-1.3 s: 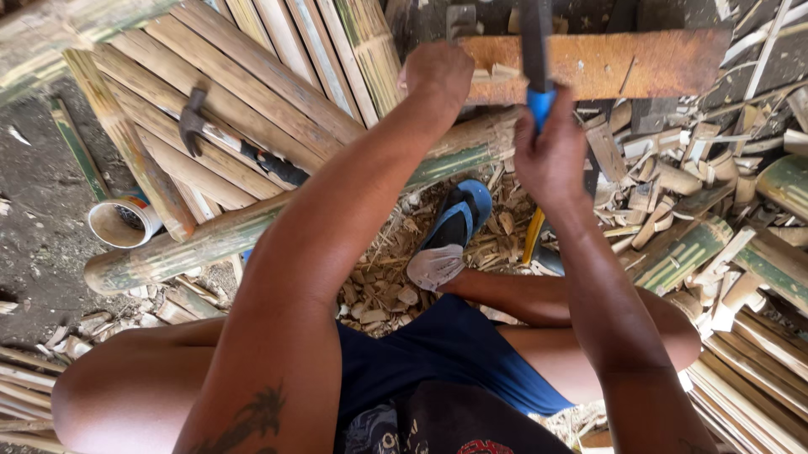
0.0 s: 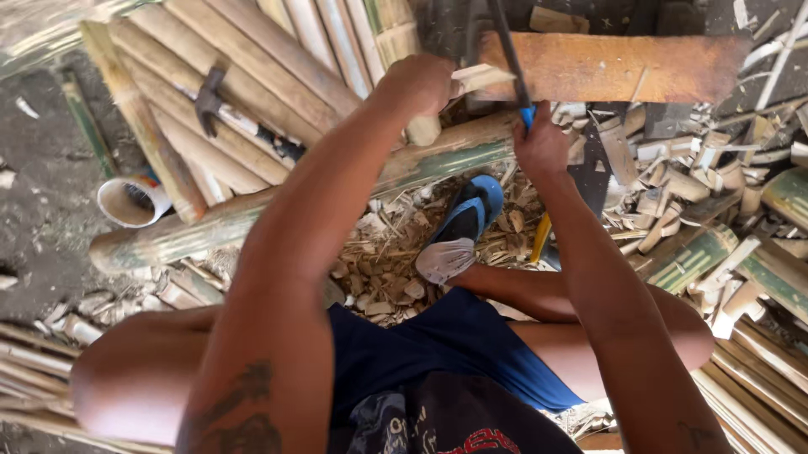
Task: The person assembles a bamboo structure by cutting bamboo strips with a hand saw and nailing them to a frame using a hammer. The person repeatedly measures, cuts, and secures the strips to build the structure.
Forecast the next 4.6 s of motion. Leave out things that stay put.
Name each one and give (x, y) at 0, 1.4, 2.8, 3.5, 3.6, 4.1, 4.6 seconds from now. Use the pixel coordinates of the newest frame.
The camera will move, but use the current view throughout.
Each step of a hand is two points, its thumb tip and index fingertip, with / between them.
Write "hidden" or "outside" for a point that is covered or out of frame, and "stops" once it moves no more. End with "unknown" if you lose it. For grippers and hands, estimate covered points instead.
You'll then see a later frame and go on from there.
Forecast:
machete with blue handle: (509, 53) (275, 146) (305, 187) (296, 185) (297, 187) (356, 159) (505, 81)
short tan bamboo slat: (473, 79) (251, 195) (250, 193) (250, 192) (251, 194) (228, 203) (418, 88)
left hand: (453, 88)/(443, 83) (233, 196)/(242, 167) (224, 179)/(243, 157) (223, 185)/(242, 159) (220, 182)/(241, 158) (212, 186)/(228, 163) (382, 124)/(381, 117)
right hand: (520, 119)/(541, 106) (276, 212)/(284, 198) (349, 197)/(353, 183) (323, 192)/(336, 179) (324, 190)/(338, 178) (398, 190)/(405, 179) (494, 172)/(507, 151)

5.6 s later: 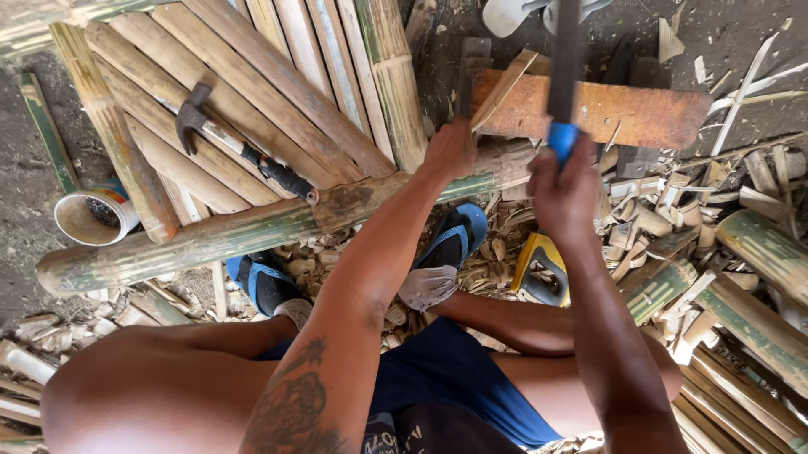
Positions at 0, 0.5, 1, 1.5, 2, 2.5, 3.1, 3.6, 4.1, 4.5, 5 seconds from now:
machete with blue handle: (566, 63) (497, 83) (568, 122) (641, 50) (534, 77) (518, 81) (503, 114) (487, 90) stops
short tan bamboo slat: (497, 96) (507, 102) (506, 94) (505, 95) (507, 114) (494, 119) (221, 187) (209, 171) stops
left hand: (474, 136)/(462, 134) (471, 140)/(463, 135) (477, 138)/(469, 141) (476, 133)/(471, 142) (477, 128)/(476, 127) (477, 139)/(477, 134) (210, 200)/(215, 162) (215, 180)/(191, 137) (216, 186)/(203, 140) (220, 186)/(205, 139) (213, 179)/(202, 138)
right hand: (549, 150)/(561, 136) (501, 157)/(517, 143) (515, 135)/(529, 123) (586, 139)/(587, 121) (519, 137)/(519, 146) (507, 153)/(523, 142) (414, 163)/(421, 135) (231, 192)/(223, 175) (234, 188)/(229, 179) stops

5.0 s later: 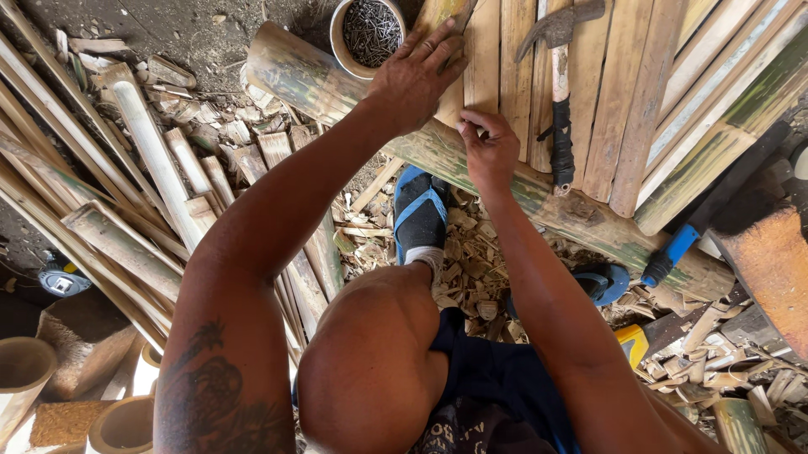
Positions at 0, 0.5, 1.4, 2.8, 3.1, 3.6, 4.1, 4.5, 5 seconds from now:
claw hammer with taped handle: (561, 95) (561, 95) (561, 95) (492, 185) (497, 176) (483, 174) (501, 188) (478, 195) (502, 147)
left hand: (438, 100)/(466, 55) (434, 102)/(464, 56) (380, 40)/(381, 25) (458, 130)/(453, 121) (449, 127)/(454, 107) (436, 109)/(465, 73) (436, 109)/(463, 75) (395, 43)/(397, 44) (386, 39)/(382, 33)
right hand: (459, 123)/(464, 112) (458, 116)/(465, 107) (480, 120)/(479, 109) (491, 207)/(506, 153) (485, 199)/(508, 148) (475, 194)/(491, 139) (490, 187)/(509, 157) (473, 208)/(480, 172) (497, 160)/(514, 112)

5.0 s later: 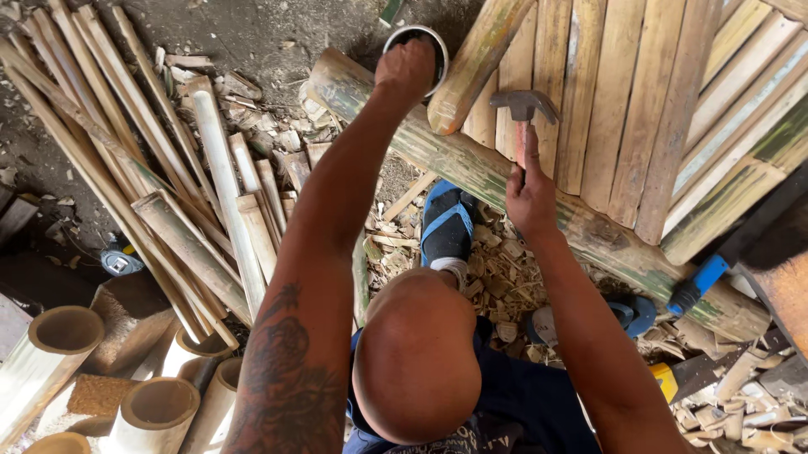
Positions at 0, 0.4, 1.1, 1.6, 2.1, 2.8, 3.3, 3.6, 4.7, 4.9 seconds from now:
claw hammer with taped handle: (524, 154) (527, 152) (536, 148) (523, 139) (533, 154) (532, 149) (519, 134) (518, 133) (557, 87) (557, 87)
long greenish bamboo strip: (360, 265) (360, 265) (360, 265) (360, 265) (360, 265) (360, 265) hidden hidden (345, 208) (338, 194)
left hand: (418, 62)/(415, 58) (410, 72)/(404, 69) (492, 63)/(492, 47) (487, 76)/(493, 58) (479, 108)/(486, 28) (471, 112)/(483, 15) (474, 112)/(487, 21) (473, 114)/(485, 29) (348, 214)/(324, 206) (337, 192)/(327, 183)
right hand: (518, 169)/(535, 124) (518, 166)/(543, 126) (525, 163)/(555, 130) (510, 156)/(540, 119) (524, 170)/(553, 135) (490, 154)/(530, 118) (508, 146)/(532, 116) (514, 147)/(537, 113) (467, 199)/(458, 182) (490, 194)/(482, 176)

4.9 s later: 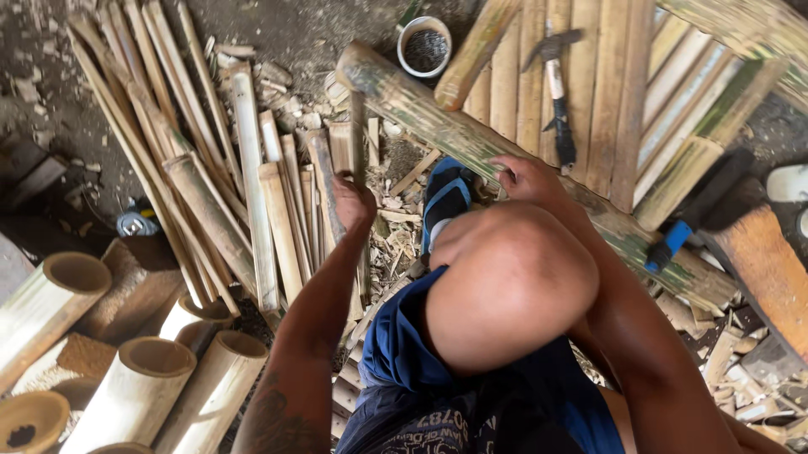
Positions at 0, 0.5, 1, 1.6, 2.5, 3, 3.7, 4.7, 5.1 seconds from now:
machete with blue handle: (704, 204) (704, 204) (704, 204) (704, 204) outside outside (733, 216) (697, 208) (707, 210)
long greenish bamboo strip: (359, 183) outside (684, 139) (659, 141) (741, 221) (746, 222) (679, 140) (682, 169) (678, 170)
left hand: (358, 182)/(348, 173) (479, 46)/(532, 16) (622, 165)/(653, 137) (645, 103)/(620, 72) (670, 223)/(678, 212) (660, 223)/(670, 214) (632, 110)/(626, 96) (625, 144)/(655, 153) (630, 144)/(655, 153)
right hand: (499, 176)/(493, 161) (631, 147)/(667, 111) (633, 210)/(659, 192) (640, 214)/(662, 199) outside (762, 271)/(786, 271) (666, 252)/(679, 253) (638, 246)/(658, 249) (640, 250)/(661, 249)

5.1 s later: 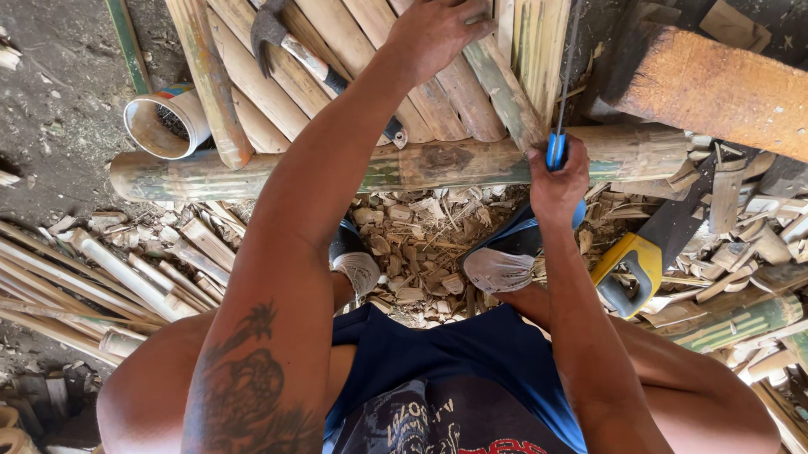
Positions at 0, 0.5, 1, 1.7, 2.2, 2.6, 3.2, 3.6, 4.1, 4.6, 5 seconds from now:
machete with blue handle: (568, 69) (572, 74) (567, 68) (521, 138) (516, 135) (523, 178) (583, 219) (746, 113) (648, 40) (670, 1) (697, 34)
long greenish bamboo strip: (486, 57) (485, 58) (486, 50) (473, 36) (470, 46) (471, 43) (463, 32) (550, 133) (558, 144) (570, 140) (502, 16)
left hand: (450, 38)/(486, 24) (446, 39)/(483, 12) (456, 49)/(486, 24) (449, 43)/(484, 22) (443, 50)/(476, 24) (451, 47)/(482, 21) (459, 54)/(488, 15) (556, 143)/(550, 120) (561, 148)/(555, 128) (595, 122)/(572, 114) (563, 18)/outside
right hand: (533, 154)/(556, 139) (533, 146)/(559, 132) (532, 143)/(556, 129) (515, 242)/(535, 216) (510, 227)/(533, 199) (522, 268)/(543, 243) (565, 310)/(590, 289) (671, 188)/(700, 175) (615, 124)/(650, 103) (642, 84)/(677, 68) (651, 117)/(675, 109)

